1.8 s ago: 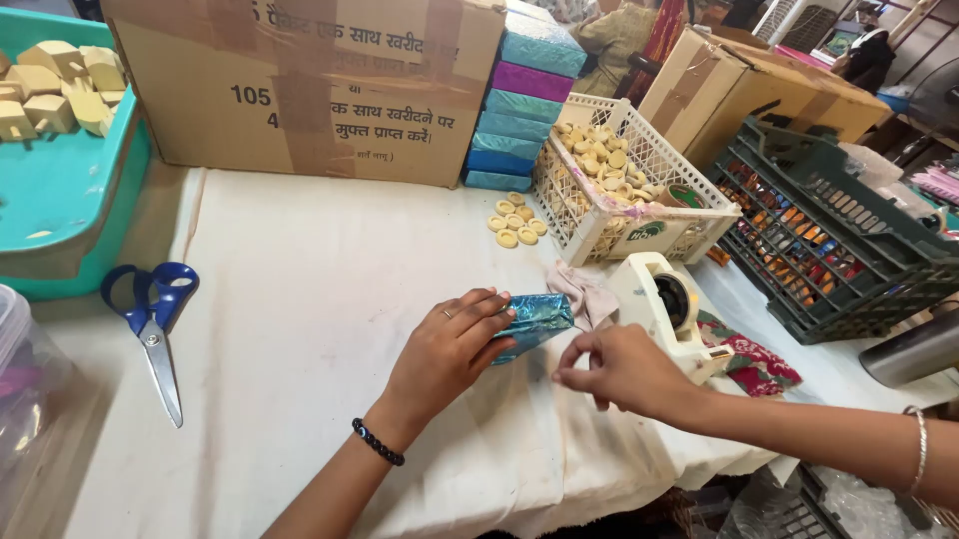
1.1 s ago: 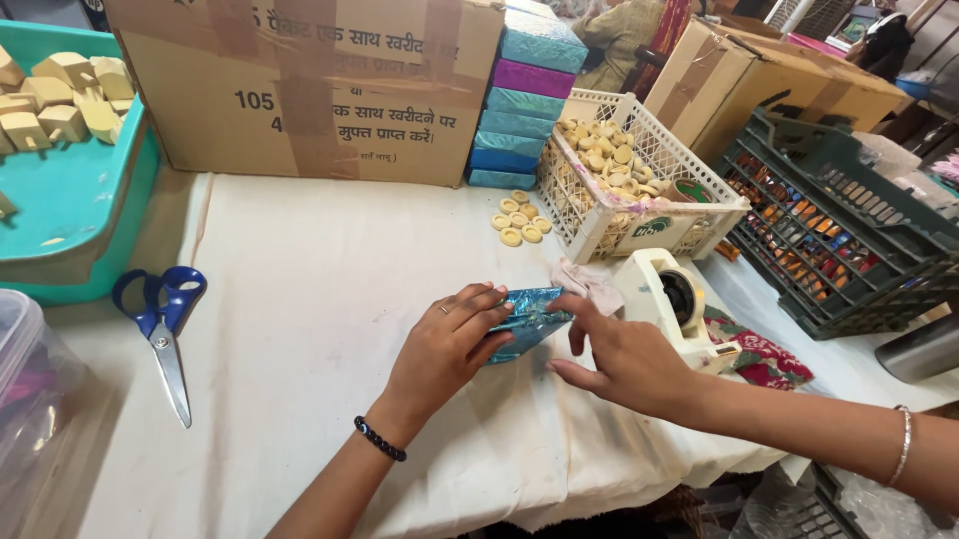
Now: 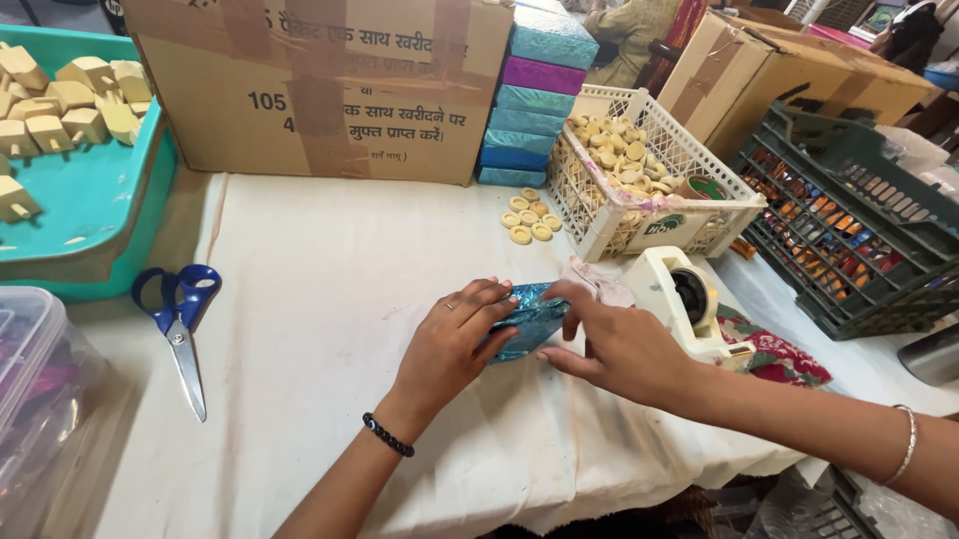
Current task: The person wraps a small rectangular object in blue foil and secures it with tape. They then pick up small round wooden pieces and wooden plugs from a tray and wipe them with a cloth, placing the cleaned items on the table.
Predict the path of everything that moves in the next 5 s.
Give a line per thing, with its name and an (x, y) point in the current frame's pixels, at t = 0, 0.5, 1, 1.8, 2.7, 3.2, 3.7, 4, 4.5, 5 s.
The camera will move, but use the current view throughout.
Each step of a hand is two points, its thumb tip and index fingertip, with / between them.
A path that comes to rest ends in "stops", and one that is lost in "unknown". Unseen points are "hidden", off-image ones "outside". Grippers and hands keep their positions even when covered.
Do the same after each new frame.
small box wrapped in blue foil: (526, 317) (528, 314) (527, 315) (507, 305) (495, 288) (482, 274) (488, 284) (487, 282) (496, 283) (499, 283)
left hand: (512, 334)/(511, 303) (512, 332)/(511, 301) (510, 332)/(509, 300) (498, 314)/(491, 285) (477, 297)/(442, 243) (489, 313)/(451, 270) (473, 324)/(460, 317) (476, 322)/(464, 316) (471, 325)/(463, 311) (469, 331)/(467, 309)
right hand: (547, 355)/(552, 299) (548, 356)/(546, 307) (548, 371)/(559, 306) (541, 368)/(533, 277) (545, 321)/(542, 304) (525, 308)/(529, 272) (531, 317)/(538, 300) (536, 312)/(535, 302) (536, 317)/(540, 311) (522, 322)/(542, 298)

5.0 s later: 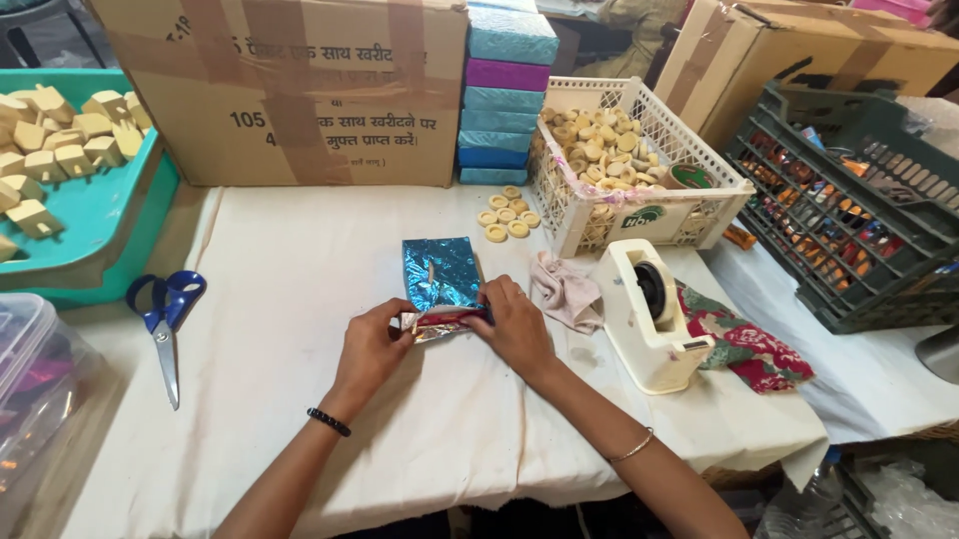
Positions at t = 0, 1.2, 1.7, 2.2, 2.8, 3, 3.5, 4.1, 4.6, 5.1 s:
small box wrapped in blue foil: (442, 283) (440, 285) (441, 284) (440, 286) (441, 282) (445, 281) (443, 286) (435, 292) (449, 308) (448, 320)
left hand: (415, 330)/(413, 309) (413, 316)/(402, 316) (418, 317)/(407, 321) (401, 301)/(393, 308) (427, 322)/(419, 319) (432, 316)/(416, 319) (423, 327)/(399, 294) (388, 325)/(397, 290) (403, 329)/(411, 300) (394, 296)/(376, 320)
right hand: (466, 320)/(484, 297) (466, 328)/(461, 303) (458, 345)/(439, 321) (456, 354)/(440, 315) (457, 361)/(444, 342) (460, 352)/(443, 334) (467, 314)/(463, 284) (463, 337)/(449, 307) (505, 278)/(503, 267) (507, 279)/(508, 309)

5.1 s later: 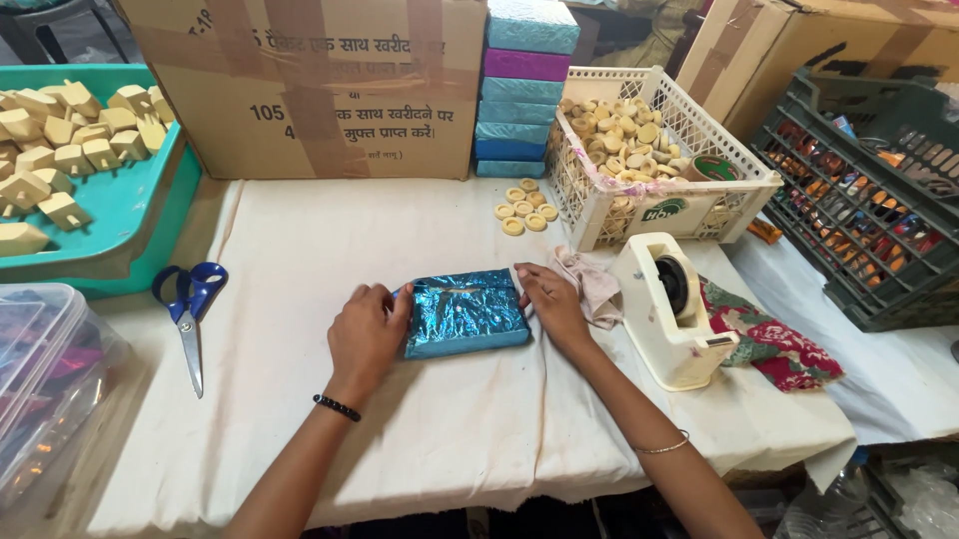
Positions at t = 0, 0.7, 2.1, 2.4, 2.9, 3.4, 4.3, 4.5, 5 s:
small box wrapped in blue foil: (463, 313) (472, 330) (466, 295) (472, 301) (477, 307) (475, 288) stops
left hand: (409, 288)/(392, 312) (417, 345)/(403, 340) (425, 300)/(409, 268) (436, 302)/(432, 264) (453, 285)/(462, 273) (512, 333)/(511, 295) (495, 317)/(494, 272) (501, 320)/(505, 273) (511, 334)/(501, 286)
right hand: (523, 273)/(524, 303) (519, 275)/(508, 296) (504, 298)/(515, 243) (503, 301)/(507, 260) (528, 270)/(507, 269) (502, 265)/(495, 267) (511, 276)/(508, 256) (508, 277)/(513, 254) (515, 236)/(524, 231)

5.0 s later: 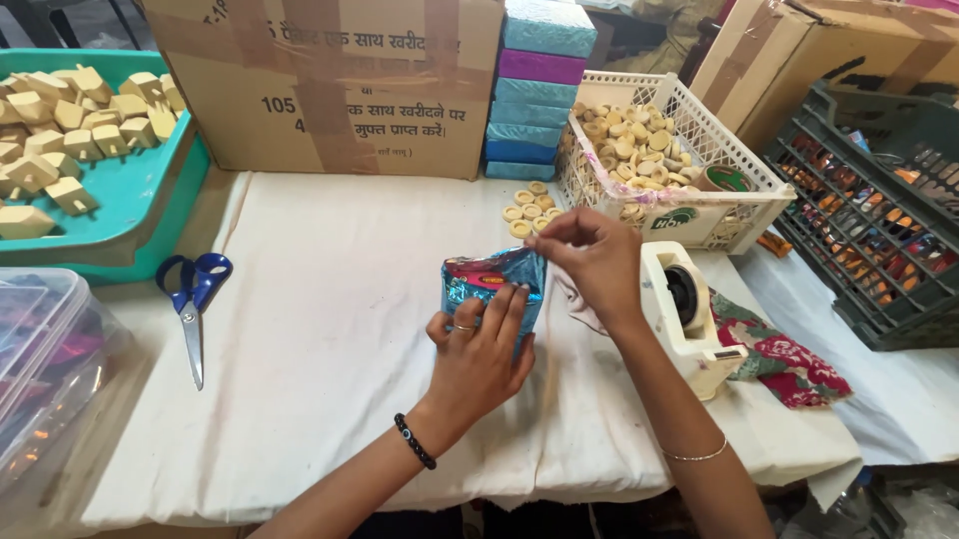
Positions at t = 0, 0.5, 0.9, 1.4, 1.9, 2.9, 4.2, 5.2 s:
small box wrapped in blue foil: (493, 293) (497, 287) (505, 301) (501, 311) (489, 319) (485, 317) (488, 325) (481, 332)
left hand: (527, 340)/(520, 290) (528, 319)/(522, 280) (512, 289)/(511, 279) (508, 273)/(499, 275) (507, 272)/(494, 273) (435, 278)/(458, 264) (470, 321)/(470, 307) (460, 302)/(466, 300)
right hand: (535, 240)/(544, 236) (594, 269)/(545, 263) (567, 281)/(533, 263) (541, 296)/(516, 286) (533, 296)/(514, 285) (518, 279)/(509, 268) (524, 301)/(508, 293) (510, 310)/(506, 298)

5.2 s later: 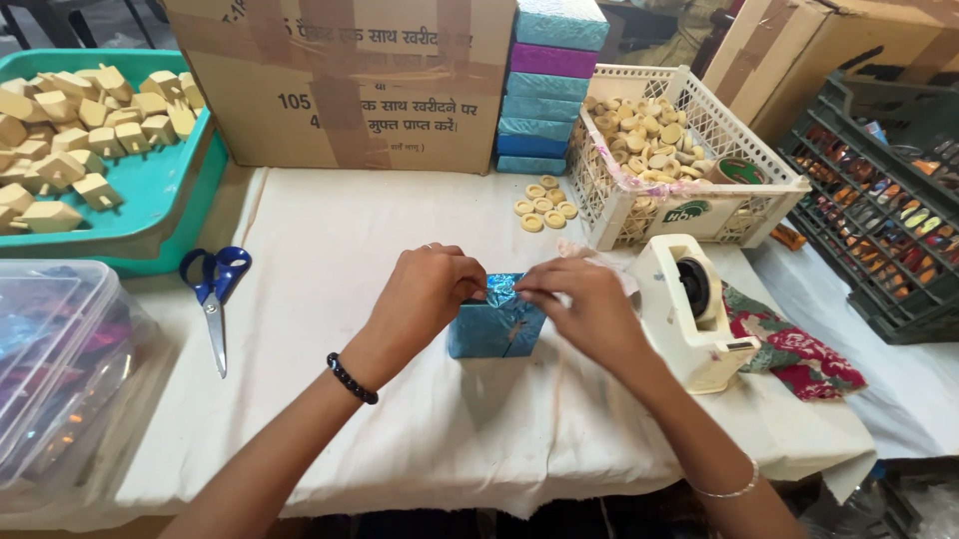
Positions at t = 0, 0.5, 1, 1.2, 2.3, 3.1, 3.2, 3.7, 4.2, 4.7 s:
small box wrapped in blue foil: (496, 319) (502, 315) (497, 313) (497, 312) (498, 316) (490, 305) (488, 306) (487, 304) (469, 297) (461, 306)
left hand: (475, 289)/(480, 288) (471, 285)/(483, 295) (465, 281)/(477, 292) (463, 281)/(476, 289) (479, 294)/(485, 294) (468, 321)/(446, 272) (468, 324)/(442, 272) (464, 319)/(445, 279) (472, 334)/(436, 316) (468, 344)/(450, 294)
right hand: (524, 297)/(520, 286) (720, 329)/(730, 332) (741, 377)/(744, 380) (758, 378)/(769, 377) (509, 259)/(520, 214) (736, 322)/(720, 337) (734, 323)/(720, 327) (754, 359)/(744, 348) (594, 362)/(585, 358) (483, 308)/(477, 303)

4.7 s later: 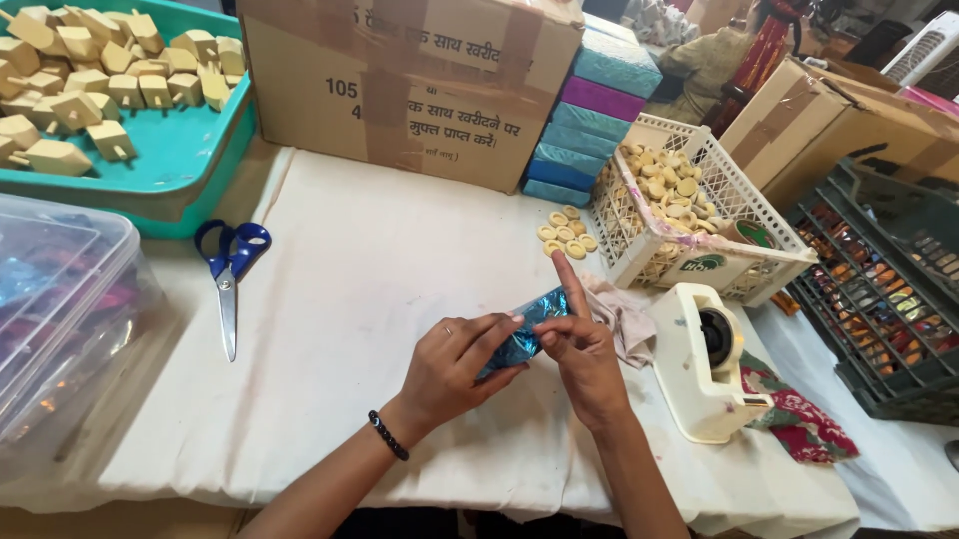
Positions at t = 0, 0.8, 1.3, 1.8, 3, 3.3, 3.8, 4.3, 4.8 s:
small box wrapped in blue foil: (520, 329) (539, 334) (534, 343) (536, 342) (507, 314) (499, 309) (569, 289) (622, 223) (407, 171)
left hand: (519, 369)/(517, 317) (518, 382)/(532, 345) (516, 388)/(528, 306) (516, 386)/(534, 314) (507, 350)/(482, 285) (486, 347)/(453, 298) (544, 321)/(573, 309) (595, 244)/(630, 235) (401, 189)/(411, 171)
right hand: (542, 335)/(535, 328) (679, 324)/(663, 315) (770, 396)/(776, 396) (772, 393)/(766, 385) (567, 327)/(567, 323) (545, 307)/(549, 311) (532, 271)/(535, 272) (532, 269)/(541, 248) (528, 266)/(535, 272)

